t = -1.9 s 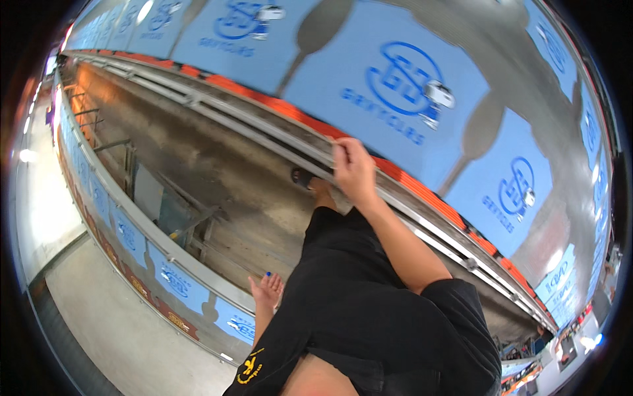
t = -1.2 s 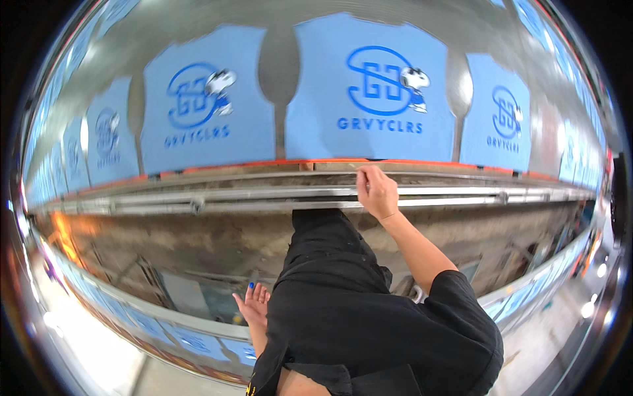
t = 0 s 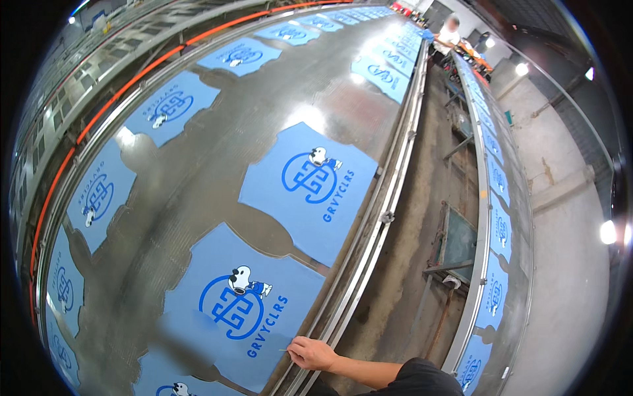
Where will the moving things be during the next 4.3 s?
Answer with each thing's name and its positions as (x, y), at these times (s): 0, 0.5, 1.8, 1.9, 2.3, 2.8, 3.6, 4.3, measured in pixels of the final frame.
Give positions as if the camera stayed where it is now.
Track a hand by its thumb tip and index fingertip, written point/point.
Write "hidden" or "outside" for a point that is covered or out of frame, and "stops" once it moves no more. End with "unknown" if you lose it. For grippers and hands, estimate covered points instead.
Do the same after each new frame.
right hand: (290, 352)/(291, 350) (290, 335)/(291, 334) outside outside outside unknown

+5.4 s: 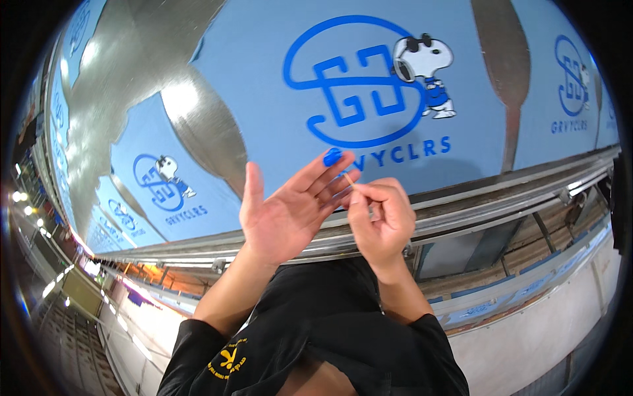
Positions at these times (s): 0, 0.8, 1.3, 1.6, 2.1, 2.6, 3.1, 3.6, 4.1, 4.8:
thin wooden toothpick: (349, 180) (346, 169) (441, 118) (433, 109) (430, 105) (430, 105) (431, 107) (446, 100) (442, 98) (441, 101)
left hand: (240, 164)/(333, 150) (244, 154)/(340, 142) (195, 148)/(255, 127) (186, 135)/(238, 116) (188, 133)/(241, 117) (188, 132)/(242, 117) (187, 135)/(239, 117) (185, 155)/(232, 131) (183, 163)/(229, 136) unknown
right hand: (354, 195)/(358, 186) (350, 183)/(355, 174) (435, 134)/(442, 126) (428, 125)/(436, 117) (426, 123)/(434, 114) (425, 122)/(435, 115) (425, 123)/(434, 116) (452, 117)/(457, 105) stops

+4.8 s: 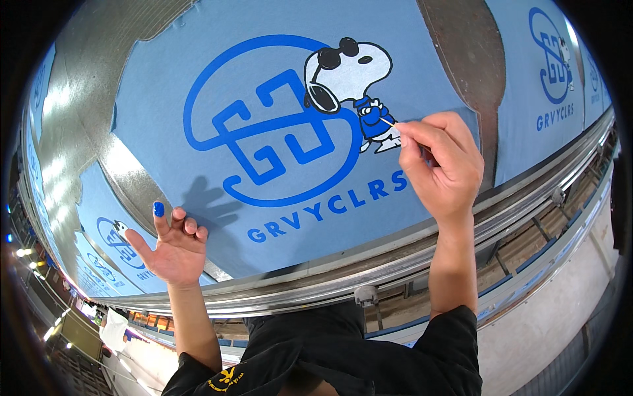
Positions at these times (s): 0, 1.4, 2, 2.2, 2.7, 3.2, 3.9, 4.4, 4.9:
thin wooden toothpick: (389, 123) (397, 127) (399, 129) (398, 128) (397, 126) (400, 129) (397, 124) (399, 127) (400, 129)

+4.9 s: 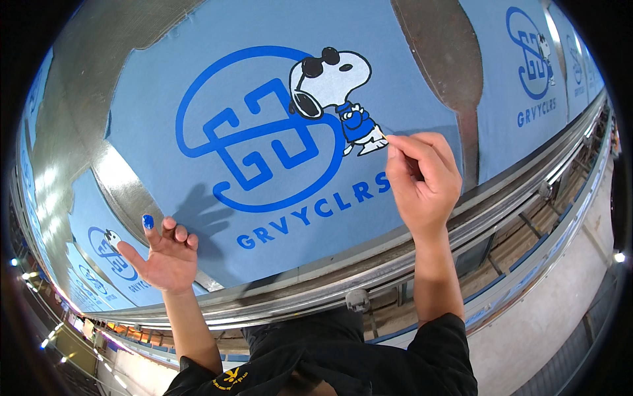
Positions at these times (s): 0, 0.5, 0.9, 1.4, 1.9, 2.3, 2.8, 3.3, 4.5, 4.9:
thin wooden toothpick: (382, 133) (346, 171) (341, 168) (333, 165) (197, 266) (234, 258) (312, 128) (308, 127) stops
left hand: (119, 245)/(147, 220) (117, 273)/(140, 256) (155, 324)/(175, 311) (167, 349)/(176, 335) (172, 365)/(172, 353) (155, 357)/(158, 345) (129, 336)/(145, 320) (120, 330)/(139, 313) unknown
right hand: (392, 147)/(393, 136) (365, 177)/(366, 174) (308, 253)/(308, 250) (341, 190)/(340, 176) (208, 279)/(207, 269) (242, 268)/(243, 260) (319, 147)/(320, 142) (314, 145)/(314, 138) stops

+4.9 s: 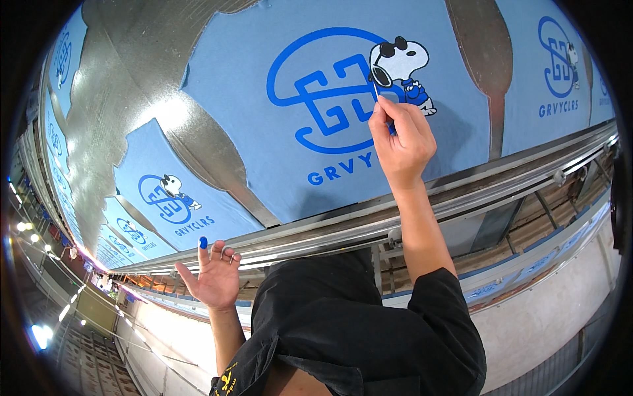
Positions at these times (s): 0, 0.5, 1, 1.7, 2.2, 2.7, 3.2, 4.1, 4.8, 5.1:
thin wooden toothpick: (376, 90) (380, 93) (378, 91) (378, 91) (377, 90) (379, 91) (397, 91) hidden (225, 239) (224, 242)
left hand: (175, 265)/(202, 243) (175, 265)/(202, 244) (176, 265)/(203, 243) (176, 264)/(204, 243) (177, 264)/(204, 242) (176, 264)/(204, 243) (183, 271)/(207, 251) (205, 296)/(208, 284) (174, 297)/(177, 287) (160, 292)/(163, 282)
right hand: (380, 106)/(383, 100) (384, 107)/(385, 100) (381, 107)/(384, 101) (381, 107)/(385, 101) (381, 106)/(385, 100) (384, 107)/(386, 101) (393, 107)/(397, 103) (250, 243)/(247, 232) (228, 245)/(228, 240) (228, 247)/(228, 243)

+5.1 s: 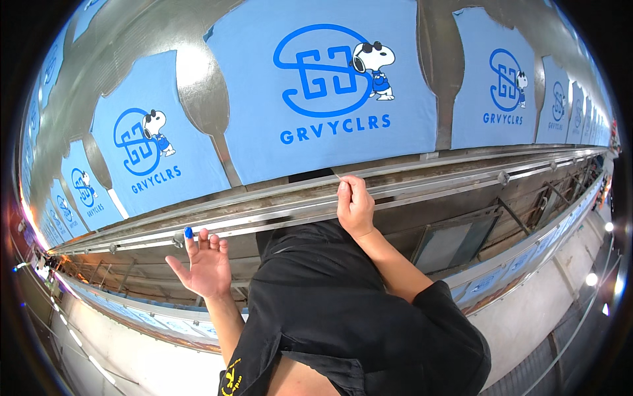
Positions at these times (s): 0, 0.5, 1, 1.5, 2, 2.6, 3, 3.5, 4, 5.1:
thin wooden toothpick: (337, 176) (352, 170) (243, 191) (165, 210) (188, 198) (64, 197) (69, 216) (74, 233) hidden (67, 246)
left hand: (169, 259)/(189, 235) (169, 271)/(185, 246) (168, 305)/(168, 287) (153, 315)/(151, 301) (122, 295)/(121, 280) (100, 288)/(99, 274) (110, 298)/(110, 287) (91, 288)/(92, 277) (75, 273)/(77, 264) (82, 276)/(83, 267)
right hand: (343, 184)/(342, 179) (352, 179)/(351, 175) (174, 222)/(173, 217) (168, 215)/(167, 210) (188, 206)/(192, 199) (66, 201)/(67, 197) (73, 192)/(75, 188) (76, 235)/(76, 233) (78, 249)/(79, 248) (68, 248)/(69, 247)

